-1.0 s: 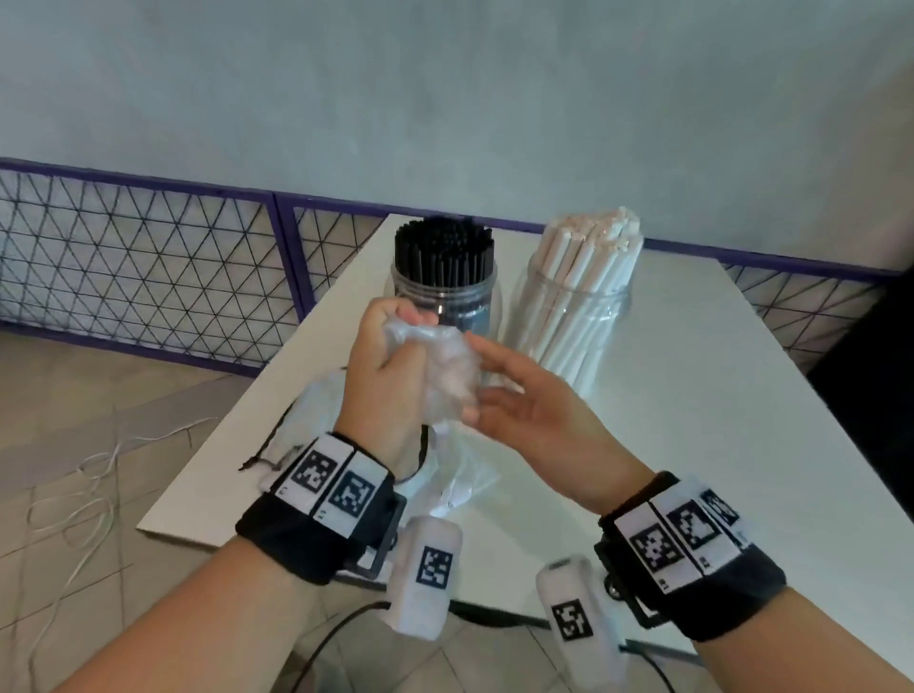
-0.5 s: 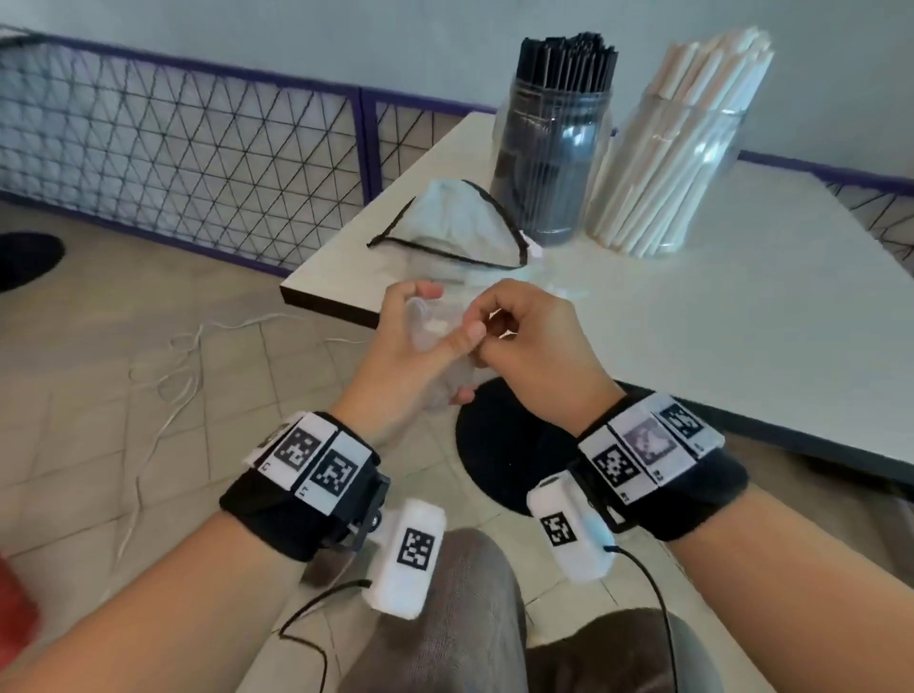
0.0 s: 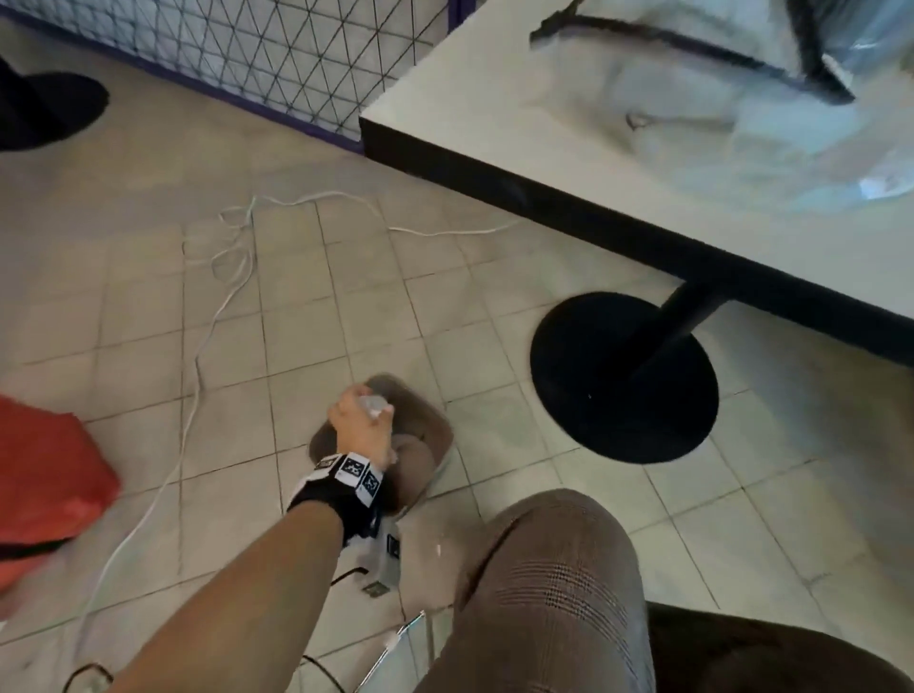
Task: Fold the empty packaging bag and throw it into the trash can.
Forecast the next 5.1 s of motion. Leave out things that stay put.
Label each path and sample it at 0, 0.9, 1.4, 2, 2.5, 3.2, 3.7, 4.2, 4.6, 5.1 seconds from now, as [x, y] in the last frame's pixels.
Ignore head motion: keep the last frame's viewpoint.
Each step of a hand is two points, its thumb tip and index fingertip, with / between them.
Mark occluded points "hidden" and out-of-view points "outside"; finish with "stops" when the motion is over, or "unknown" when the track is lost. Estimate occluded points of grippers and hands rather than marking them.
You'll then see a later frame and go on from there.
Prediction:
small crumpled clear plastic bag: [520, 328] [424, 489] stops
translucent packaging bag with black edge: [728, 93] [728, 93] [803, 73] outside outside [851, 190] [829, 209] [877, 207] outside outside

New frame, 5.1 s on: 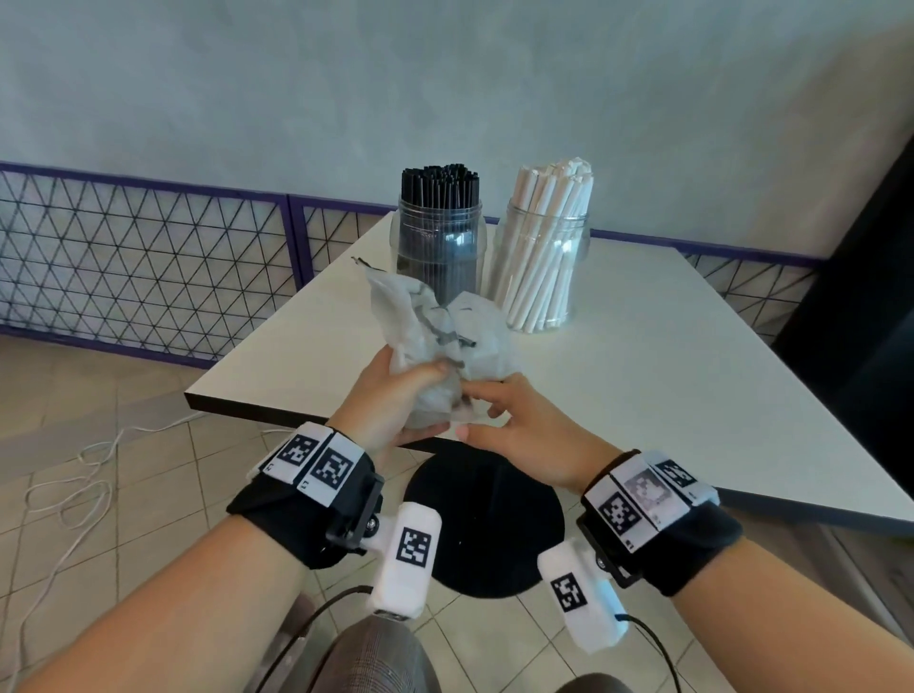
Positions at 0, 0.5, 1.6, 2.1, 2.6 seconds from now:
translucent packaging bag with black edge: [443, 347] [438, 355] [417, 383] [411, 371] [450, 390]
left hand: [452, 359]/[449, 343] [455, 375]/[466, 360] [405, 367]/[423, 360] [430, 381]/[434, 358] [461, 387]/[465, 369]
right hand: [456, 424]/[438, 400] [481, 384]/[470, 361] [455, 402]/[449, 383] [460, 415]/[420, 405] [461, 386]/[480, 360]

